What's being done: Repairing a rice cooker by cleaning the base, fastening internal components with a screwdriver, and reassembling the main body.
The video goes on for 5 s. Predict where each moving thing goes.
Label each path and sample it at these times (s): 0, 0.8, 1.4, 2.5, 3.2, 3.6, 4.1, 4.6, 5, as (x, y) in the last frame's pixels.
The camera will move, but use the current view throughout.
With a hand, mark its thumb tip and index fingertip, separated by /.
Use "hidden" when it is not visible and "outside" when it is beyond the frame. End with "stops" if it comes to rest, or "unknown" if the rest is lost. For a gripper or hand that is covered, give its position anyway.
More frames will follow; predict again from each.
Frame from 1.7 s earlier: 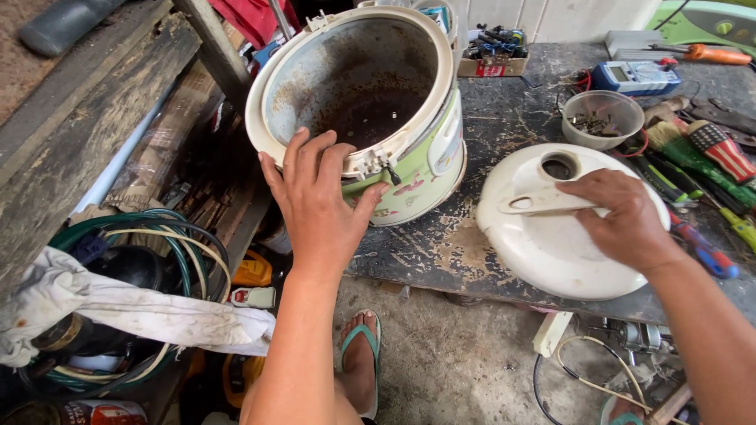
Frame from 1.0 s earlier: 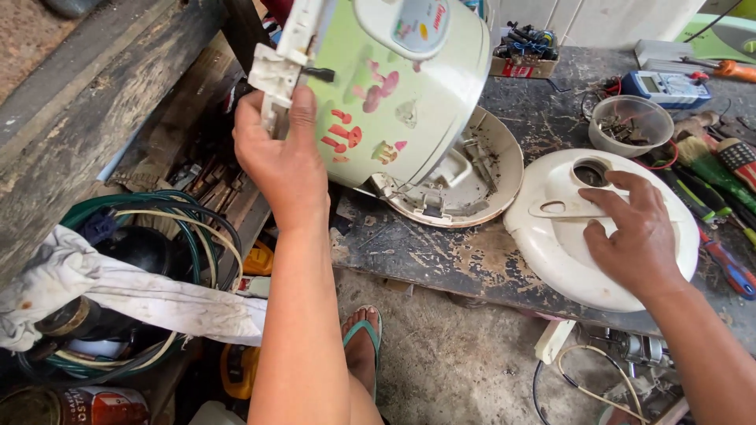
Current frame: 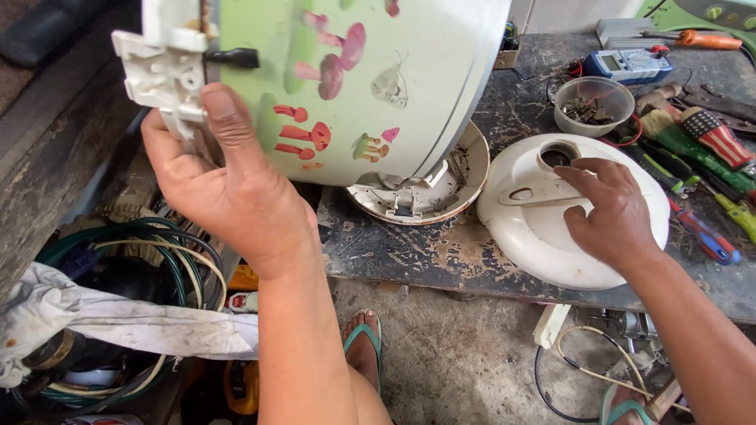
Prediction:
green rice cooker outer shell with mushroom print: (354, 83) (480, 108) (542, 108) (579, 149) (627, 168) (637, 173) (639, 170) (648, 171) (659, 167)
metal inner pot with white rim: (177, 41) (379, 42) (576, 79) (581, 97) (639, 132) (646, 136) (648, 132) (649, 141) (649, 146)
left hand: (213, 93)/(203, 90) (391, 104)/(338, 95) (332, 127)/(358, 90) (447, 206)/(477, 179) (498, 222)/(528, 263) (505, 232)/(525, 257) (506, 238)/(535, 254) (509, 243)/(536, 262) (512, 246)/(528, 266)
right hand: (581, 208)/(559, 169) (523, 217)/(531, 186) (589, 247)/(705, 158) (647, 150)/(690, 135) (727, 187)/outside (717, 219)/outside (720, 216)/outside (740, 223)/outside (744, 246)/outside

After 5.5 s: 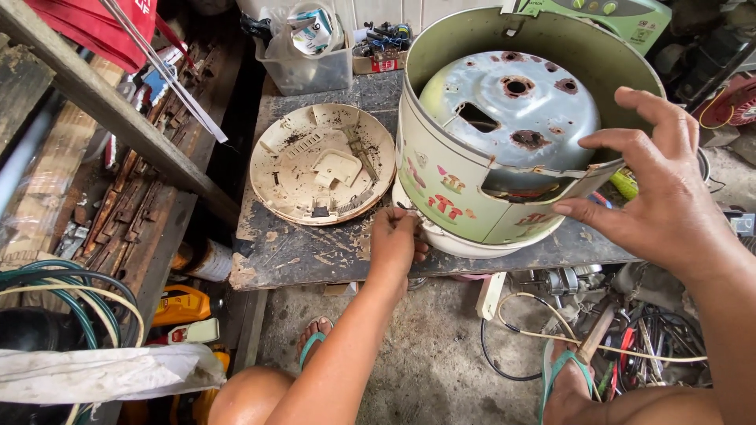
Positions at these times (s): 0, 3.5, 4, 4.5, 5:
green rice cooker outer shell with mushroom print: (517, 139) (640, 106) (515, 153) (523, 197) (526, 215)
metal inner pot with white rim: (508, 118) outside outside (593, 32) (540, 88)
left hand: (410, 218)/(409, 217) (99, 1)/(118, 32) outside (609, 103)/(625, 54) (583, 179)/(557, 159)
right hand: (560, 211)/(584, 141) (701, 161)/outside (531, 202)/(571, 178) (540, 223)/(665, 114) (540, 213)/(679, 114)

